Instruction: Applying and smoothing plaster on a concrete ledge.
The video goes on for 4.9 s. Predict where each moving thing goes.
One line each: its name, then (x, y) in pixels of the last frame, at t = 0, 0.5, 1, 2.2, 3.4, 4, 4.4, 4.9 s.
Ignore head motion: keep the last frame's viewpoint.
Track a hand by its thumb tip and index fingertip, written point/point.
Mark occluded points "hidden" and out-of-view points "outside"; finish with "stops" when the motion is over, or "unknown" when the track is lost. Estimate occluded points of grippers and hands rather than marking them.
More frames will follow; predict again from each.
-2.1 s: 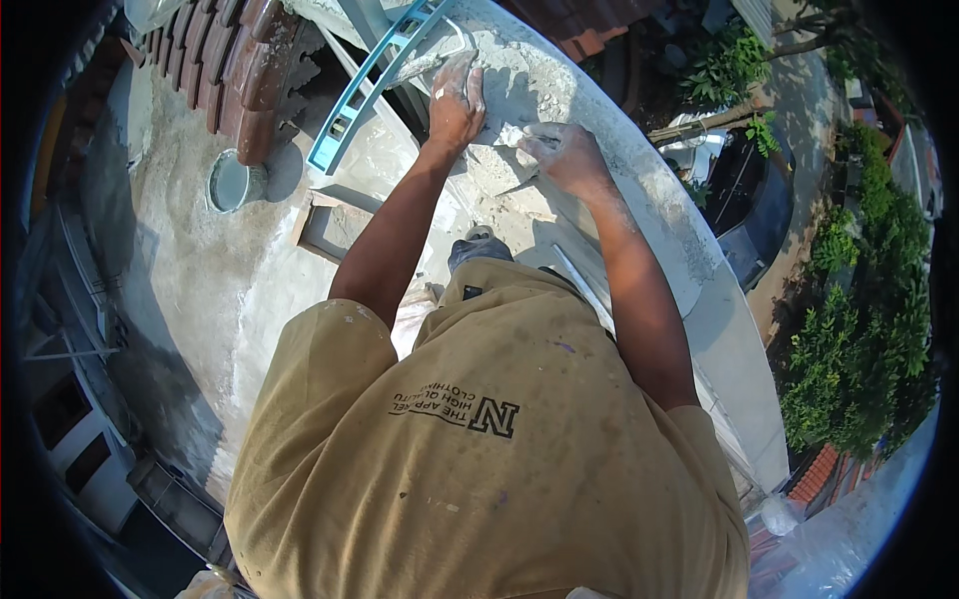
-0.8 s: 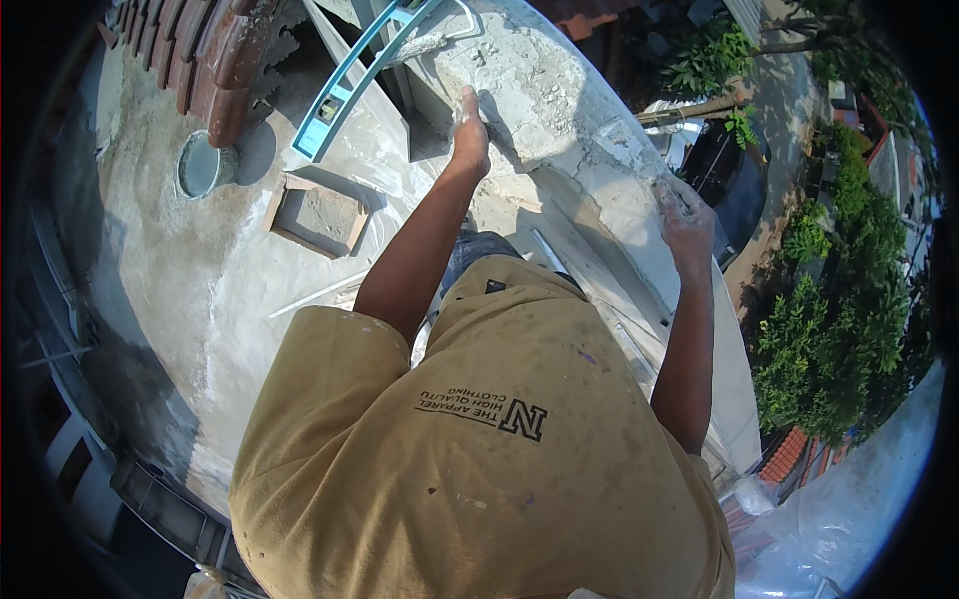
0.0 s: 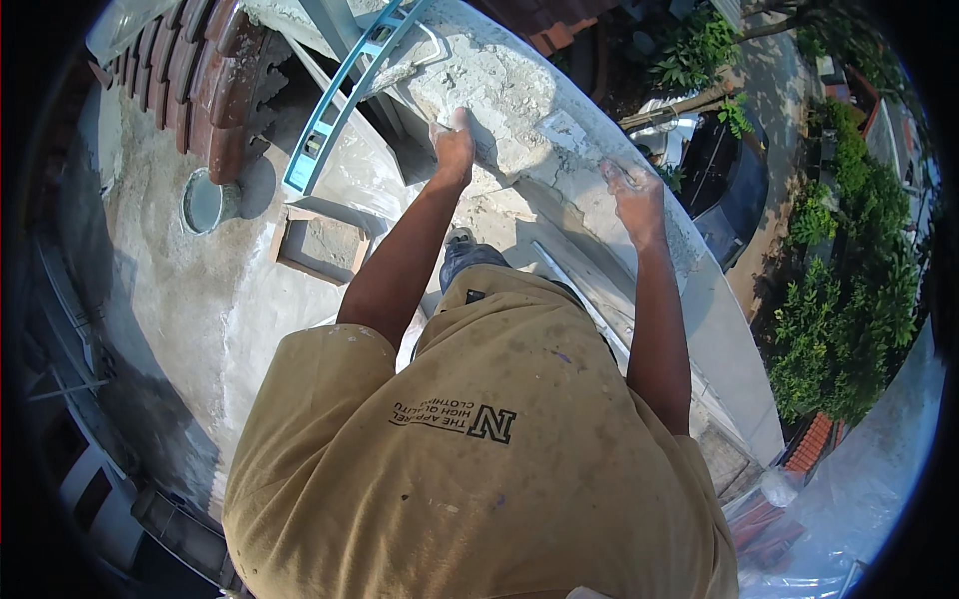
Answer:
plaster-covered putty knife: (590, 154) (558, 101) (503, 97) (484, 118) (589, 179) (593, 265) (634, 378) (613, 385)
left hand: (458, 106)/(436, 119) (460, 110)/(430, 112) (462, 112)/(434, 114) (457, 114)/(432, 114) (514, 139)/(530, 113) (490, 131)/(492, 100) (442, 250)/(426, 252) (506, 304)/(510, 305)
right hand: (608, 165)/(611, 158) (574, 110)/(577, 101) (523, 118)/(525, 90) (529, 134)/(520, 114) (577, 207)/(589, 182) (584, 303)/(598, 270) (628, 399)/(634, 381) (615, 394)/(617, 376)

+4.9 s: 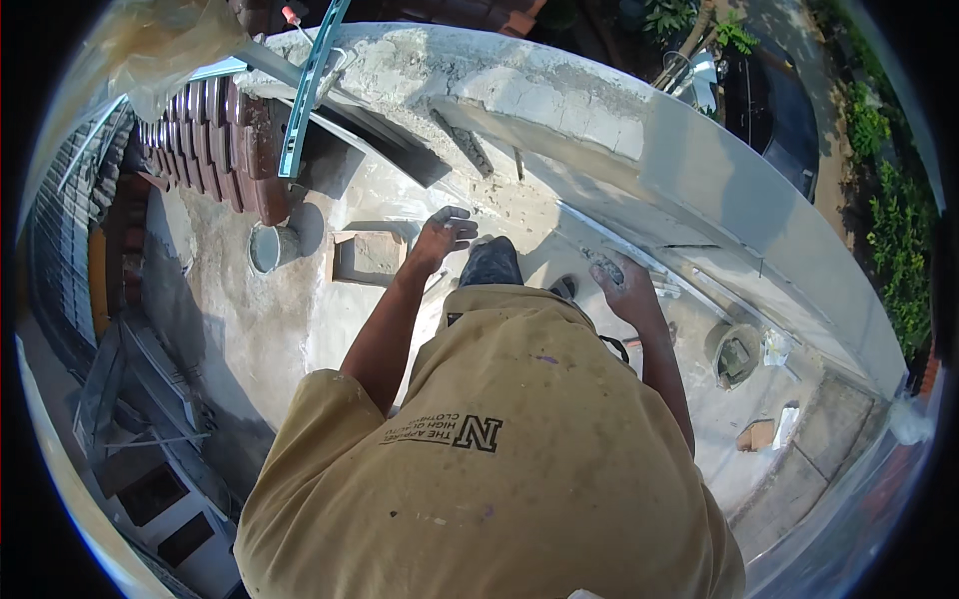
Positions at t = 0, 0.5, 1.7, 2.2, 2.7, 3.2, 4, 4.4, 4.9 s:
plaster-covered putty knife: (596, 262) (500, 232) (386, 250) (356, 265) (368, 233) (521, 214) (748, 230) (736, 219) (764, 246)
left hand: (460, 218)/(469, 221) (432, 315)/(443, 330) (433, 307)/(435, 325) (429, 305)/(429, 323) (328, 253)/(341, 255) (467, 190)/(470, 196) (590, 235)/(591, 237) (590, 252)/(589, 254) (618, 265)/(614, 265)
right hand: (598, 270)/(603, 253) (499, 240)/(503, 224) (399, 251)/(394, 242) (367, 266)/(361, 258) (393, 239)/(385, 220) (541, 251)/(548, 217) (753, 267)/(763, 246) (748, 252)/(754, 229) (770, 278)/(776, 255)

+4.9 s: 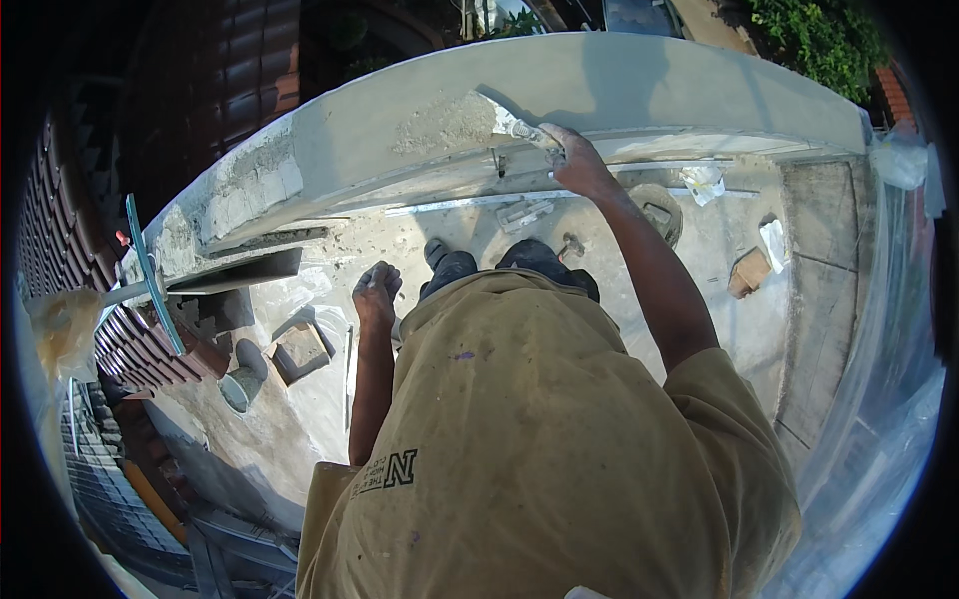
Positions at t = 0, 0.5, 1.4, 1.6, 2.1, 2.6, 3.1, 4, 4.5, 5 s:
plaster-covered putty knife: (518, 129) (599, 122) (753, 130) (756, 128) (559, 192) (398, 262) (277, 339) (294, 333) (303, 353) (342, 315)
left hand: (382, 264)/(385, 263) (406, 256)/(409, 255) (412, 261)/(414, 261) (408, 270)/(410, 269) (388, 308)/(389, 305) (315, 370)/(322, 369) (318, 381)/(329, 382) (376, 356)/(404, 371) (381, 383)/(407, 387) (426, 439)/(429, 444)
right hand: (552, 155)/(546, 125) (629, 154)/(628, 127) (759, 169)/(764, 152) (763, 170)/(773, 154) (584, 235)/(573, 217) (424, 284)/(417, 257) (286, 339)/(289, 335) (302, 333)/(301, 327) (308, 351)/(302, 345) (356, 318)/(348, 306)

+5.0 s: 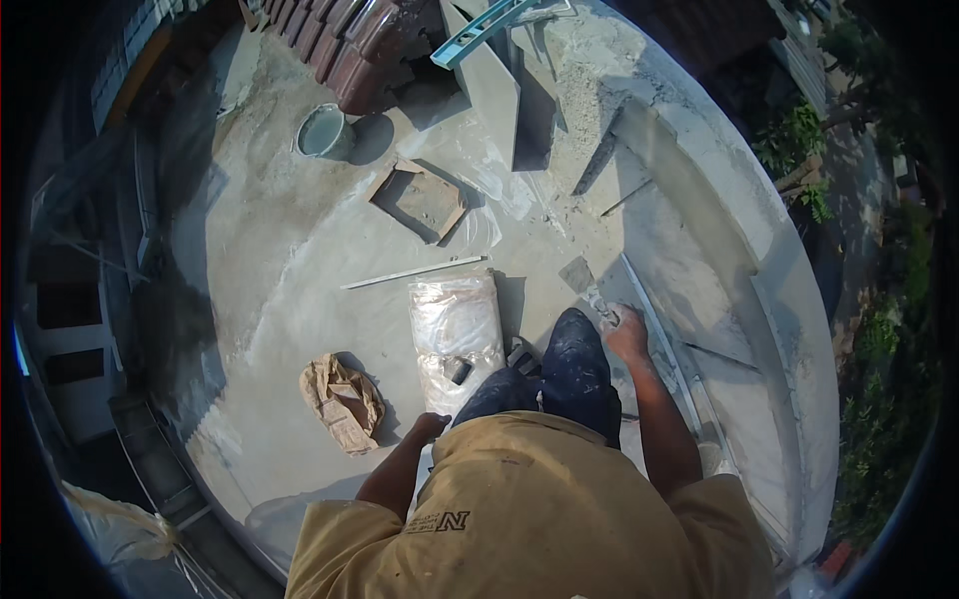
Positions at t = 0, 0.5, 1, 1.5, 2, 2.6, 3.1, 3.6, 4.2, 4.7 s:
plaster-covered putty knife: (596, 301) (659, 464) (749, 512) (810, 468) (811, 468) (812, 486) (812, 500) (809, 513) (809, 529) (785, 547)
left hand: (452, 423)/(441, 424) (540, 313)/(531, 305) (590, 449)/(590, 442) (706, 463)/(698, 454) (647, 497)/(634, 491) (673, 533)/(664, 526) (664, 532)/(654, 523) (679, 549)/(669, 542) (701, 538)/(692, 530) (697, 549)/(687, 544)
right hand: (607, 323)/(613, 306) (647, 486)/(658, 476) (736, 531)/(745, 522) (805, 486)/(811, 476) (809, 481)/(816, 470) (810, 497)/(817, 486) (809, 512)/(814, 504) (807, 524)/(814, 517) (801, 545)/(806, 539) (779, 556)/(784, 551)

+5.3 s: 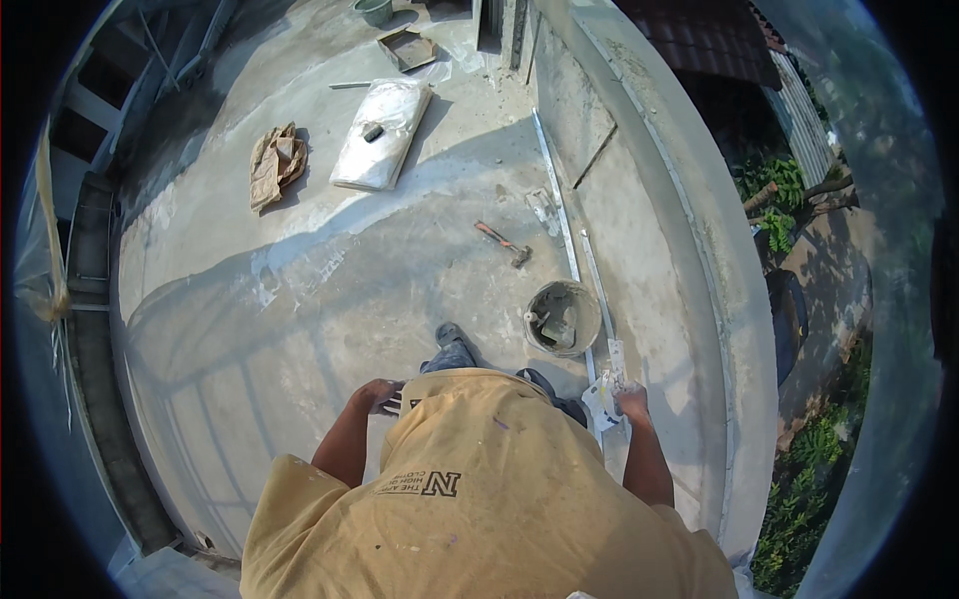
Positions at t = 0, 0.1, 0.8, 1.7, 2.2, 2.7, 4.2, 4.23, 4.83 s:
plaster-covered putty knife: (617, 365) (616, 372) (519, 157) (443, 39) (421, 61) (404, 46) (534, 294) (543, 306) (653, 513)
left hand: (409, 381)/(415, 390) (399, 372)/(405, 385) (347, 234)/(348, 247) (398, 55)/(398, 67) (445, 22)/(436, 32) (444, 29)/(436, 37) (475, 150)/(477, 152) (468, 156)/(472, 159) (639, 265)/(636, 267)
right hand: (613, 393)/(616, 390) (606, 399)/(608, 399) (521, 167)/(524, 170) (446, 43)/(451, 44) (426, 62)/(429, 62) (408, 49)/(411, 47) (501, 297)/(515, 304) (509, 311)/(523, 319) (634, 521)/(639, 521)

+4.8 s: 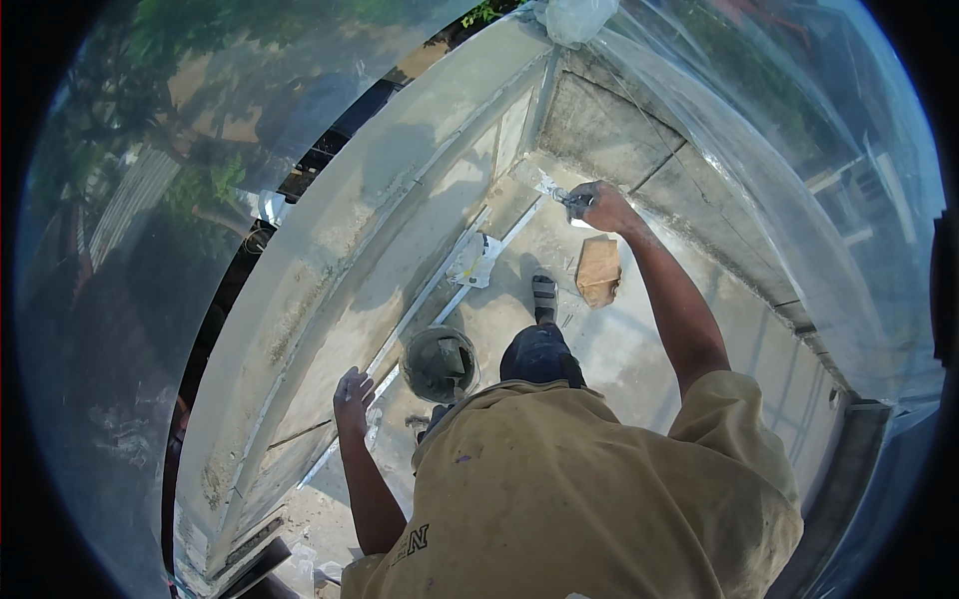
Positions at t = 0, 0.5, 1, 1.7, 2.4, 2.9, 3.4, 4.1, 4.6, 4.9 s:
plaster-covered putty knife: (556, 193) (556, 59) (552, 55) (544, 62) (551, 49) (542, 32) (528, 33) (507, 48) (473, 88) (441, 116)
left hand: (355, 379)/(357, 372) (489, 406)/(478, 402) (479, 353)/(476, 361) (502, 358)/(498, 364) (511, 371)/(509, 376) (516, 366)/(514, 371) (526, 375)/(526, 379) (477, 408)/(476, 411) (480, 408)/(480, 409) (474, 418)/(475, 418)
right hand: (576, 210)/(572, 200) (577, 68)/(574, 68) (573, 60)/(571, 60) (562, 65)/(566, 64) (570, 55)/(568, 52) (548, 26)/(550, 23) (533, 26)/(530, 24) (513, 35)/(515, 33) (478, 55)/(483, 51) (442, 71)/(447, 65)

